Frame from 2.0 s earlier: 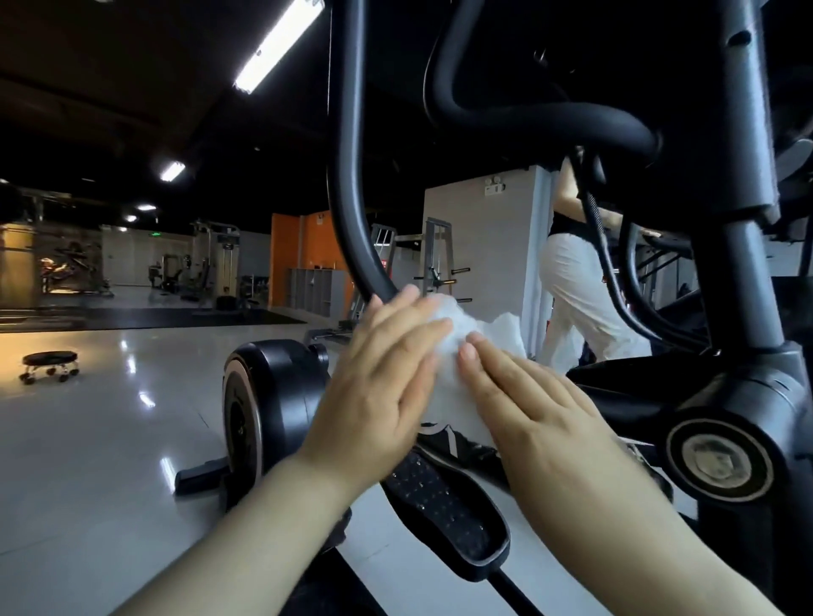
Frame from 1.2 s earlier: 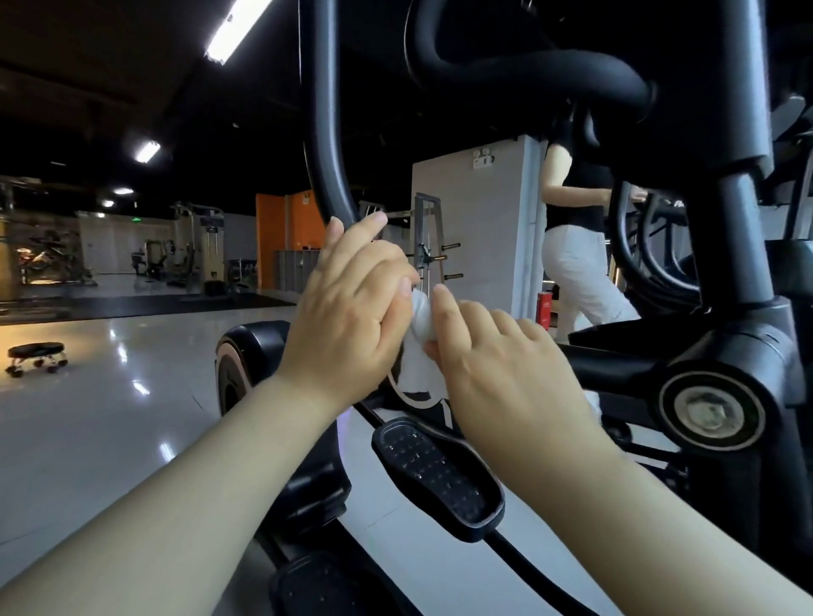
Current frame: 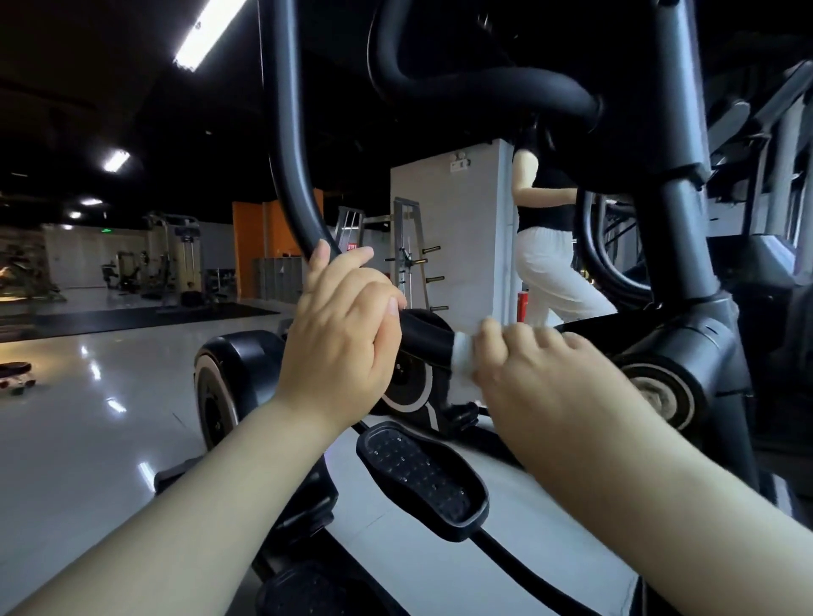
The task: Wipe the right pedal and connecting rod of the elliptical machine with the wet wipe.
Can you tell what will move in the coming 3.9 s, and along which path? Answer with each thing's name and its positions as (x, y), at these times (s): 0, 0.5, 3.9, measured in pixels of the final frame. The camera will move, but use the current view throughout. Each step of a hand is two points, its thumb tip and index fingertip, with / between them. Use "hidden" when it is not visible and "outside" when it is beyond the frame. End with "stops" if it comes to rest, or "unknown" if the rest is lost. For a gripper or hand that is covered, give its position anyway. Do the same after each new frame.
right hand: (511, 348)/(512, 330) (537, 330)/(505, 349) unknown

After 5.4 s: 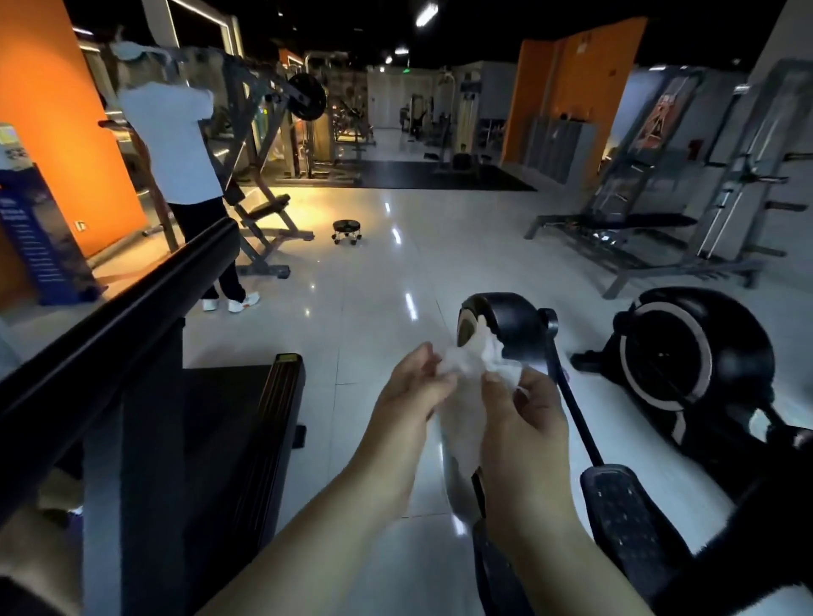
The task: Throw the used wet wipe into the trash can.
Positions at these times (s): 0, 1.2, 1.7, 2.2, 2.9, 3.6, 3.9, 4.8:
white wet wipe: (473, 378) (404, 300) (412, 259) (413, 236) (429, 217) (432, 208) (451, 213) (515, 225)
left hand: (460, 378)/(454, 345) (398, 292)/(401, 277) (401, 252)/(404, 251) (412, 225)/(413, 228) (426, 212)/(428, 214) (433, 204)/(434, 205) (448, 212)/(453, 209) (518, 221)/(519, 218)
right hand: (495, 371)/(486, 366) (417, 302)/(416, 288) (423, 251)/(418, 257) (415, 236)/(416, 237) (430, 218)/(430, 216) (433, 207)/(432, 210) (450, 212)/(450, 215) (510, 229)/(512, 232)

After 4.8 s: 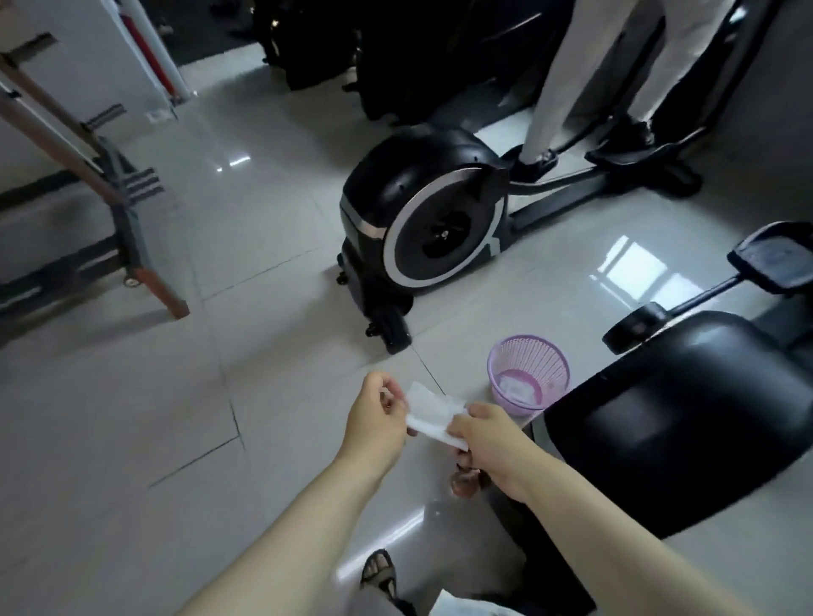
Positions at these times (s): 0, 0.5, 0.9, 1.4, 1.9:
white wet wipe: (434, 414) (473, 353) (507, 327) (516, 329) (511, 360)
left hand: (393, 406)/(402, 398) (447, 339)/(469, 335) (489, 309)/(504, 308) (513, 318)/(514, 320) (513, 347)/(511, 349)
right hand: (457, 428)/(449, 424) (473, 377)/(467, 376) (517, 341)/(506, 342) (513, 341)/(518, 334) (512, 368)/(507, 368)

